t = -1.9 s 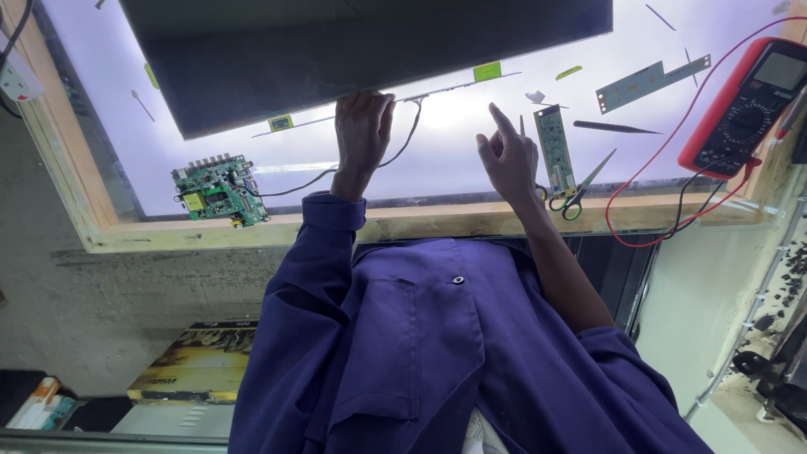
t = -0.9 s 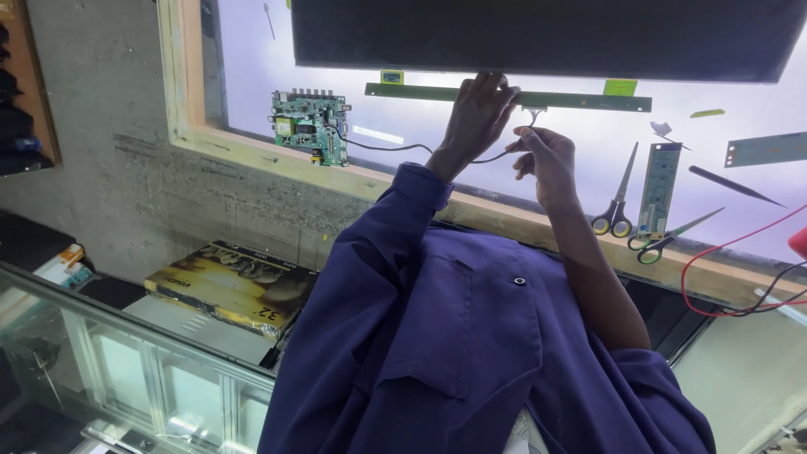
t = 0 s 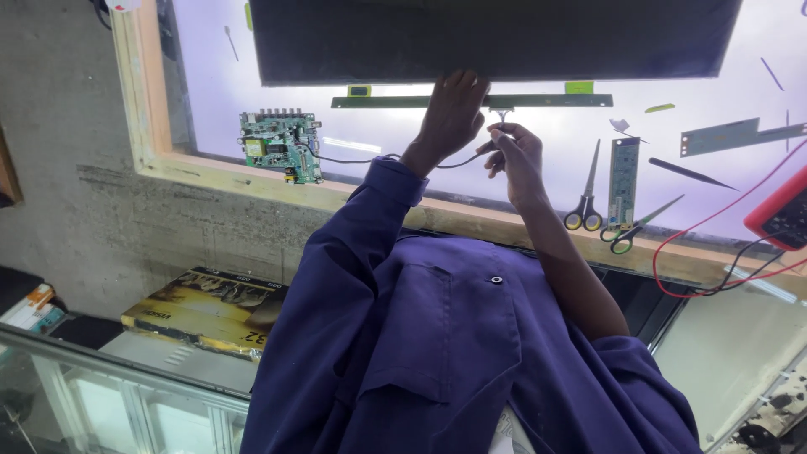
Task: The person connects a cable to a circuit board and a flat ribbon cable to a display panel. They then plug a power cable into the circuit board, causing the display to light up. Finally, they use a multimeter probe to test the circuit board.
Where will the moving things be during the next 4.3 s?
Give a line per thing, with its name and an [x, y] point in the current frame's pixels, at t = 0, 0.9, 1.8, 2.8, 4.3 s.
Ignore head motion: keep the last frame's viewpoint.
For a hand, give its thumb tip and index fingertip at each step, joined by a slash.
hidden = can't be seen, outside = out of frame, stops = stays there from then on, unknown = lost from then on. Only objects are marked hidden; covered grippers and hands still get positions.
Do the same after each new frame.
long narrow green circuit strip: [485, 101] [485, 103] [468, 106] [446, 117] [446, 117]
thin black signal cable: [446, 166] [452, 166] [408, 174] stops
left hand: [471, 110]/[482, 92] [496, 111]/[481, 99] [480, 158]/[480, 120] [352, 213]/[360, 226] [356, 311]/[359, 319]
right hand: [493, 132]/[488, 129] [491, 130]/[487, 129] [509, 164]/[505, 150] [473, 177]/[466, 174] [478, 181]/[472, 188]

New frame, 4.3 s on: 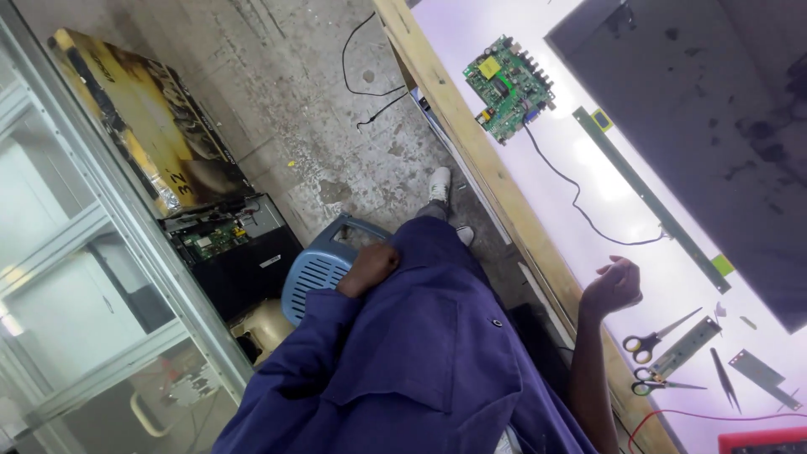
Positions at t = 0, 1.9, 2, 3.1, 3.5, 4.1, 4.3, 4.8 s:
black power cable with white plug: [382, 110] [383, 80] [372, 32] [391, 98] [419, 78] [421, 86] [425, 94] [426, 96]
green main circuit board: [508, 88] [508, 88] [508, 88] [508, 88] [508, 88] [529, 88] stops
left hand: [396, 258]/[389, 266] [375, 112]/[376, 113] [374, 73]/[373, 71] [421, 144]/[433, 144] [468, 121]/[474, 134] [484, 138]/[480, 144] stops

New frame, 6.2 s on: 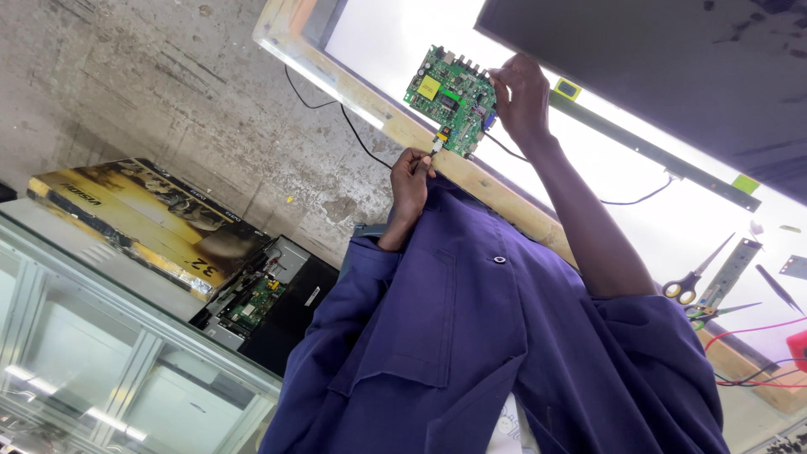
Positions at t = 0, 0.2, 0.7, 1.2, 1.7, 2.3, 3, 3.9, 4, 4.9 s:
black power cable with white plug: [359, 140] [359, 138] [359, 137] [355, 130] [358, 129] [420, 156] [438, 149] [425, 161] stops
left hand: [428, 157]/[430, 160] [428, 157]/[431, 161] [427, 155]/[430, 161] [427, 153]/[425, 157] [426, 154]/[424, 156] [429, 162]/[429, 157] [453, 181]/[473, 183] [503, 231]/[520, 245] [478, 229]/[494, 242] [503, 230]/[525, 232]
right hand: [489, 71]/[489, 75] [491, 72]/[488, 77] [492, 69]/[486, 76] [497, 67]/[491, 78] [498, 69]/[490, 79] [501, 84]/[504, 77] [655, 267]/[657, 254] [676, 258]/[685, 253] [695, 269]/[703, 265] [774, 286]/[751, 298]

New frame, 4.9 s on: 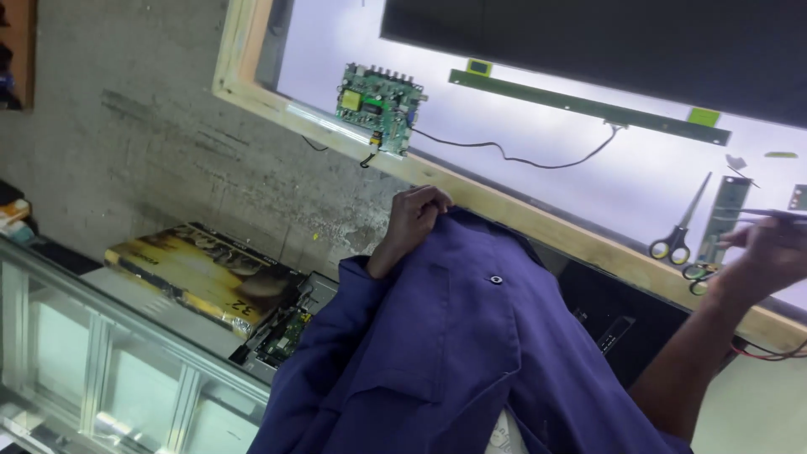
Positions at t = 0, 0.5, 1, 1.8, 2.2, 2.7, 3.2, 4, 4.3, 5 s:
black tweezers: [769, 216] [436, 185] [404, 144] [401, 131] stops
left hand: [430, 208]/[449, 207] [402, 189]/[405, 176] [337, 126]/[343, 127] [310, 101]/[320, 126] [312, 102]/[322, 126] [313, 102]/[324, 125] [314, 102]/[322, 126] [314, 103]/[323, 126] [313, 101]/[321, 127] [318, 105]/[328, 129]
right hand: [762, 219]/[739, 238] [423, 200]/[425, 181] [388, 152]/[391, 142] [390, 130]/[389, 126] [388, 130]/[390, 126] stops

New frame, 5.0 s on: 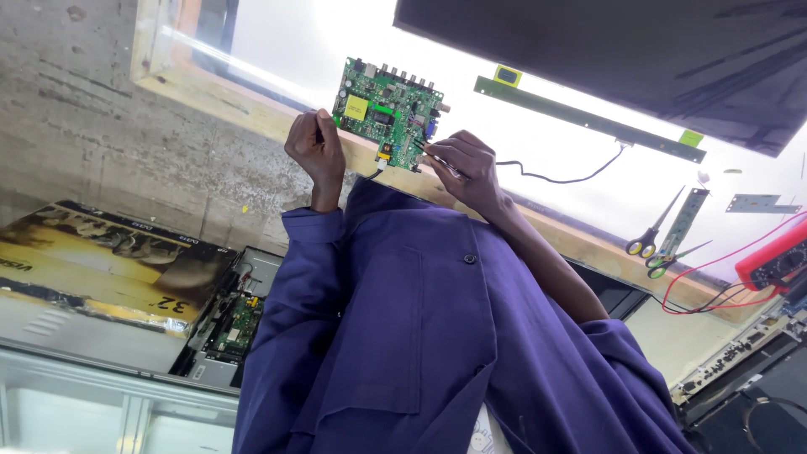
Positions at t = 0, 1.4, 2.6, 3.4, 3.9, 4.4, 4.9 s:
black tweezers: [441, 161] [453, 167] [510, 184] [599, 226] [597, 224] [609, 200] [621, 193]
left hand: [320, 110]/[329, 138] [321, 108]/[330, 134] [324, 108]/[333, 133] [330, 107]/[336, 129] [323, 106]/[333, 128] [429, 120]/[436, 146] [583, 127]/[578, 123]
right hand: [424, 156]/[424, 153] [433, 158]/[430, 152] [502, 175]/[501, 179] [596, 217]/[586, 212] [594, 213]/[584, 206] [610, 191]/[595, 178] [621, 180]/[601, 171]

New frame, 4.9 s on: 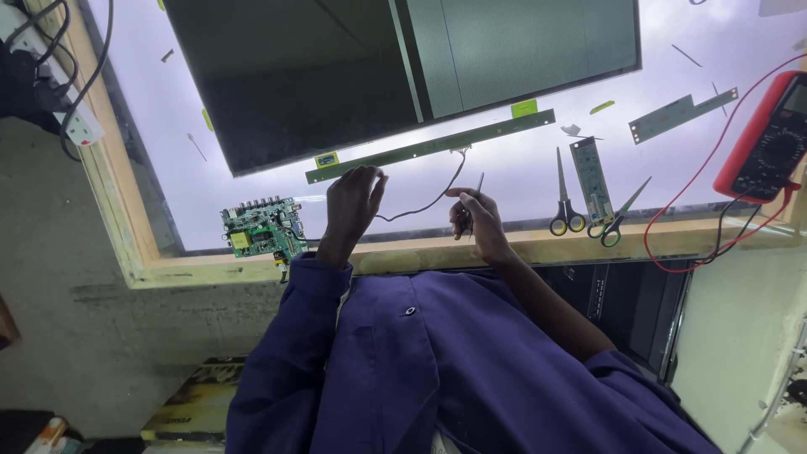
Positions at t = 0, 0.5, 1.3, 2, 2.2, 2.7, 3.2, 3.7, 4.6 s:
long narrow green circuit strip: [431, 146] [433, 149] [430, 145] [431, 131] [430, 128] [426, 129] [429, 127] [428, 128] [422, 124]
thin black signal cable: [393, 218] [396, 220] [397, 206] [392, 186] [389, 182] [384, 182] [386, 183] [387, 185] [387, 172]
black tweezers: [475, 202] [469, 197] [467, 179] [458, 147] [456, 139] [448, 126] [453, 137] [457, 137] [449, 129]
left hand: [384, 178]/[380, 177] [405, 167]/[405, 152] [402, 155]/[402, 153] [396, 138]/[398, 141] [397, 135]/[397, 136] [400, 138]/[396, 133] [402, 142]/[400, 128] [401, 142]/[406, 126] [400, 134]/[399, 119]
right hand: [463, 193]/[448, 192] [458, 187]/[447, 195] [440, 180]/[442, 184] [430, 151]/[434, 158] [426, 143]/[430, 151] [419, 133]/[425, 141] [427, 144]/[432, 149] [432, 146]/[435, 152] [424, 133]/[428, 139]

